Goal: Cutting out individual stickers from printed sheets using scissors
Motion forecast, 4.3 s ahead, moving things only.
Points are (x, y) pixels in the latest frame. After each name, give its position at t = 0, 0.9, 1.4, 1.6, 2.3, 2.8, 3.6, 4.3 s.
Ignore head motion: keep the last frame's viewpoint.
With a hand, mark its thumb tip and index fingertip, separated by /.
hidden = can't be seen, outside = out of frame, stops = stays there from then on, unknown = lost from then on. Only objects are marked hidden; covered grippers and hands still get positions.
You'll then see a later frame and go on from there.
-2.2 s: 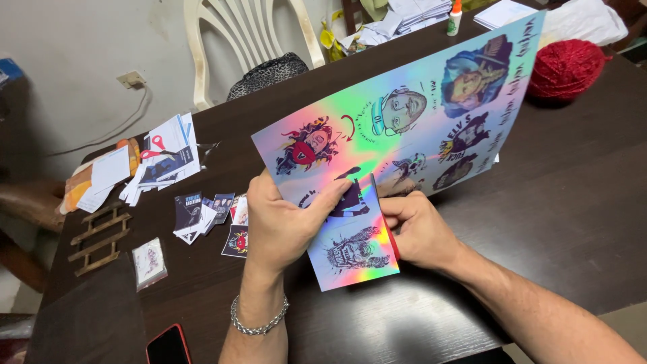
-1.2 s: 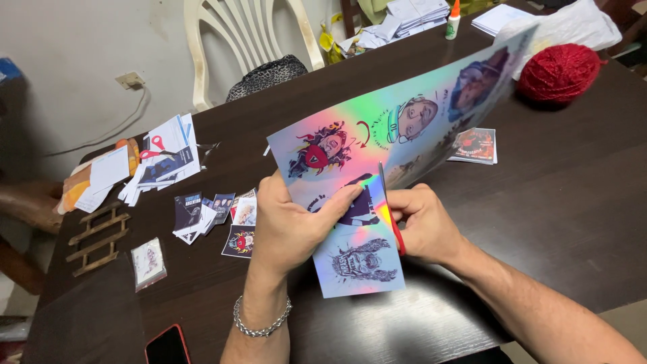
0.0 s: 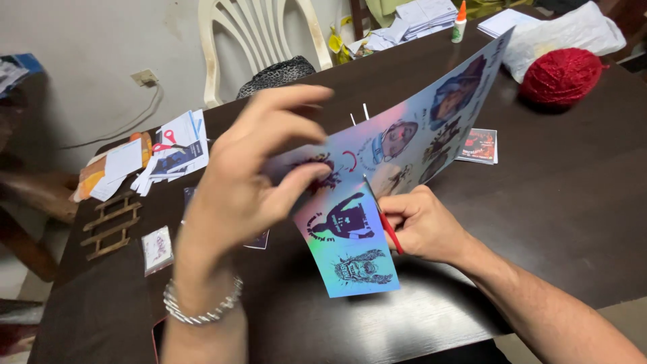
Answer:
red-handled scissors: (383, 218) (392, 252) (395, 259) (393, 260) (394, 268) (396, 272) (376, 242) (381, 259)
large holographic sticker sheet: (399, 157) (433, 177) (438, 186) (442, 184) (434, 183) (434, 183) (433, 180) (457, 188)
left hand: (325, 163)/(322, 139) (346, 211)/(410, 188) (352, 221)/(422, 195) (355, 222)/(421, 193) (348, 224)/(411, 190) (350, 227)/(412, 193) (350, 237)/(392, 209) (354, 243)/(397, 218)
right hand: (363, 234)/(401, 231) (371, 270)/(403, 274) (372, 274)/(404, 277) (368, 276)/(389, 282) (362, 282)/(377, 283) (360, 277)/(382, 280) (374, 279)/(400, 279) (358, 279)/(379, 283)

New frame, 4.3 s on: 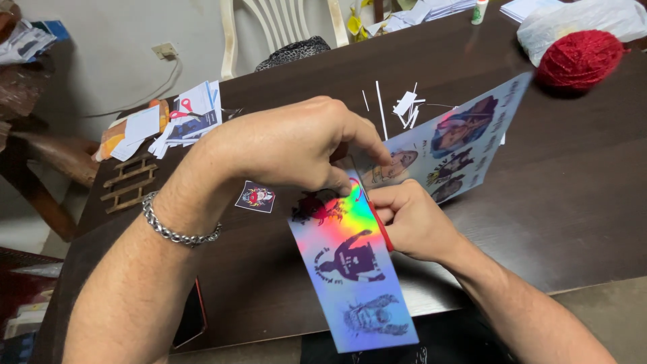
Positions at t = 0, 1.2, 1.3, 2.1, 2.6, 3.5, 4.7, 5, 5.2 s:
red-handled scissors: (375, 214) (411, 171) (405, 172) (397, 161) (413, 148) (408, 156) (425, 143) (429, 141) (444, 133)
large holographic sticker sheet: (450, 147) (343, 188) stops
holographic sticker strip: hidden (346, 153) (364, 163) (251, 165) (221, 145) (265, 150) (337, 178) (351, 180) (325, 140)
left hand: (348, 190)/(390, 170) (289, 188)/(257, 169) (312, 208)/(285, 192) (252, 177)/(258, 193) (247, 150)/(253, 163) (285, 166)/(286, 183) (291, 181)/(299, 182) (301, 181)/(307, 179) (293, 168)/(292, 173)
right hand: (352, 232)/(371, 235) (371, 182)/(389, 151) (367, 178)/(385, 146) (368, 173)/(377, 148) (383, 159)/(394, 136) (383, 165)/(394, 143) (394, 162)/(416, 118) (399, 152)/(417, 118) (409, 140)/(422, 117)

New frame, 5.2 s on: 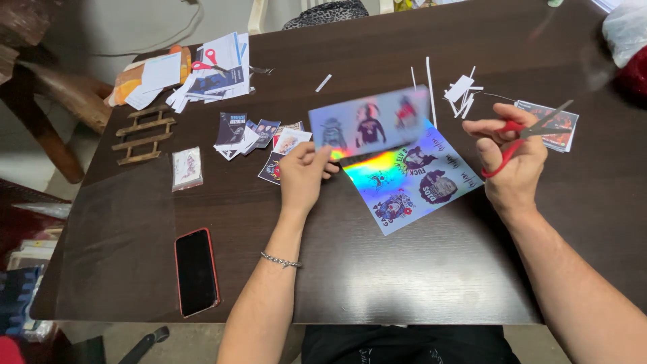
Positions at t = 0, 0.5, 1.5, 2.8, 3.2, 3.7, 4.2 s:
red-handled scissors: (522, 135) (434, 186) (480, 166) (448, 178) (457, 168) (469, 160) (465, 156)
holographic sticker strip: (370, 122) (385, 152) (430, 139) (416, 154) (404, 160) (384, 149) (383, 158)
left hand: (330, 149)/(327, 154) (331, 158)/(335, 162) (357, 173)/(365, 184) (389, 184)/(361, 140) (391, 184)/(372, 151) (382, 175)/(368, 158) (341, 159)/(344, 141)
right hand: (478, 138)/(495, 113) (404, 197)/(412, 160) (439, 169)/(456, 146) (412, 186)/(425, 166) (420, 176)/(431, 160) (427, 166)/(438, 151) (422, 175)/(431, 154)

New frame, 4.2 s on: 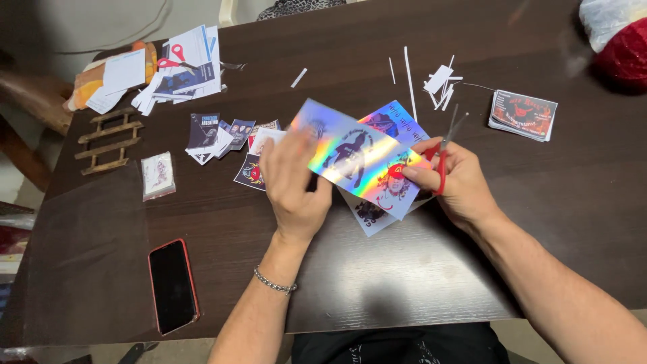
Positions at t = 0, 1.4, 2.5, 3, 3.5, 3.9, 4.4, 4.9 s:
red-handled scissors: (443, 152) (378, 198) (382, 205) (382, 206) (383, 209) (391, 209) stops
holographic sticker strip: (359, 158) (383, 126) (390, 134) (391, 135) (399, 139) (414, 145) (419, 148) (420, 153)
left hand: (314, 161)/(316, 143) (341, 144)/(339, 158) (346, 154)/(346, 156) (346, 159)/(345, 159) (350, 165)/(376, 142) (357, 163)/(401, 144) (366, 169)/(408, 148) (370, 173)/(409, 153)
right hand: (400, 173)/(409, 150) (358, 222)/(358, 204) (363, 223)/(363, 207) (362, 224)/(361, 215) (361, 225)/(364, 219) (367, 228)/(370, 222) stops

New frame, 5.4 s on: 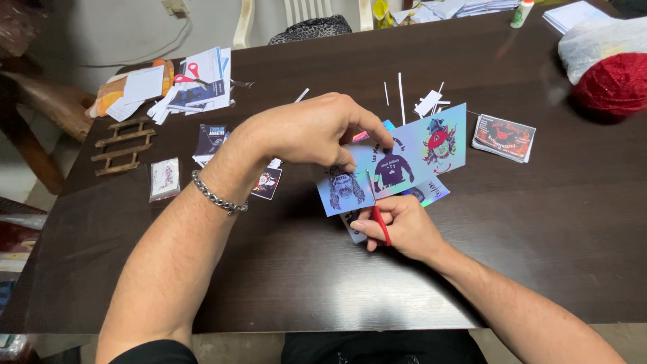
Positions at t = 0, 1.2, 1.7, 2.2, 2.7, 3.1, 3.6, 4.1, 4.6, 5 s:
red-handled scissors: (377, 213) (384, 218) (387, 224) (383, 218) (381, 221) (383, 226) (384, 222) (384, 221) (381, 218) (402, 177)
holographic sticker strip: (394, 162) (381, 178) (386, 177) (395, 176) (397, 178) (389, 172) (398, 179) (399, 182) (405, 181) (414, 159)
left hand: (351, 168)/(387, 148) (346, 184)/(385, 161) (353, 193)/(388, 156) (356, 196)/(398, 163) (354, 197)/(397, 166) (349, 183)/(391, 159) (354, 185)/(395, 167) (359, 187)/(402, 166) (356, 188)/(396, 165) (317, 175)/(348, 102)
right hand: (354, 227)/(357, 228) (380, 235)/(368, 245) (358, 242)/(374, 243) (356, 238)/(356, 226) (356, 238)/(362, 236) (353, 234)/(362, 238) (355, 235)/(363, 236) (358, 235)/(365, 235) (357, 233)/(364, 234) (370, 196)/(374, 183)

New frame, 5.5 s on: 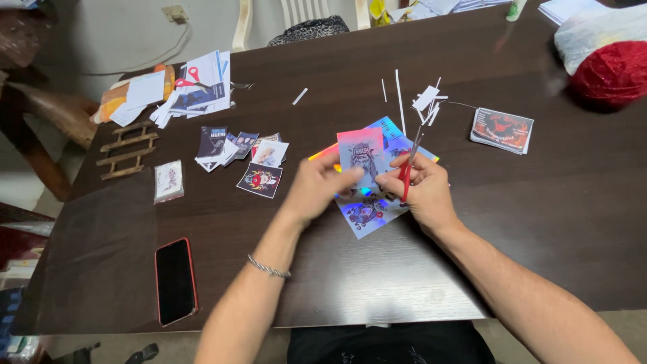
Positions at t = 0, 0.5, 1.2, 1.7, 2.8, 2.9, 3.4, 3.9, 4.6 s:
holographic bearded-face sticker: (362, 157) (359, 173) (366, 182) (367, 183) (343, 162) (342, 161) (346, 164) (347, 166) (359, 176)
left hand: (360, 170)/(355, 154) (361, 192)/(359, 196) (363, 200)/(362, 202) (346, 178)/(349, 184) (332, 171)/(333, 177) (333, 171)/(333, 176) (335, 171)/(335, 174) (336, 173)/(335, 179) (347, 181)/(346, 184)

